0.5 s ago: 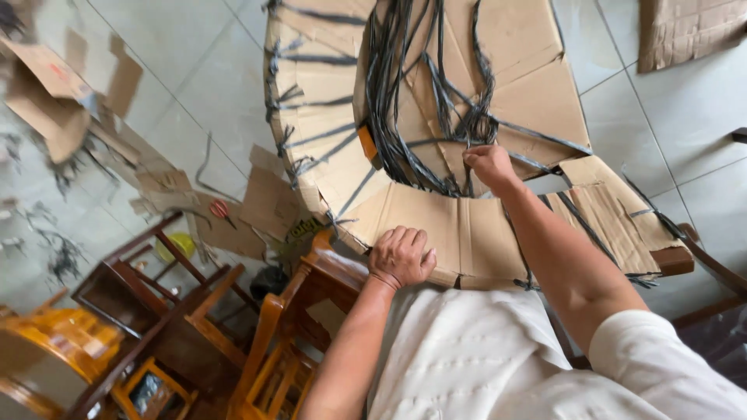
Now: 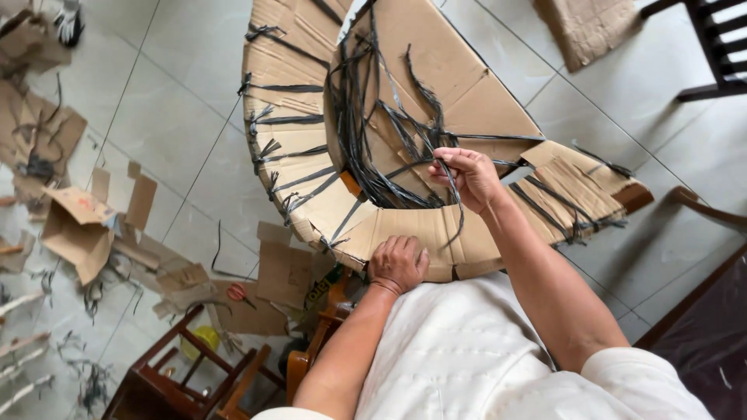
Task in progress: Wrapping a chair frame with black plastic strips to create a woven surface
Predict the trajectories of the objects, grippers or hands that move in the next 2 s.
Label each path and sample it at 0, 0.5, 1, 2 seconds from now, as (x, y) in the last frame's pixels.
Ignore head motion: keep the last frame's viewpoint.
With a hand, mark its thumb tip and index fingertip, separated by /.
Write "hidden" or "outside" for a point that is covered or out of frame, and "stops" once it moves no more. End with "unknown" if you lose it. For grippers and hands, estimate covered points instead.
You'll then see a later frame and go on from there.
black plastic strip: (451, 184) (443, 227) (470, 279) (466, 312)
left hand: (426, 254)/(415, 245) (416, 253)/(418, 226) (429, 280)/(418, 298) (438, 304)/(420, 312)
right hand: (444, 157)/(436, 152) (448, 226)/(447, 214) (524, 287)/(524, 264) (519, 344)/(500, 345)

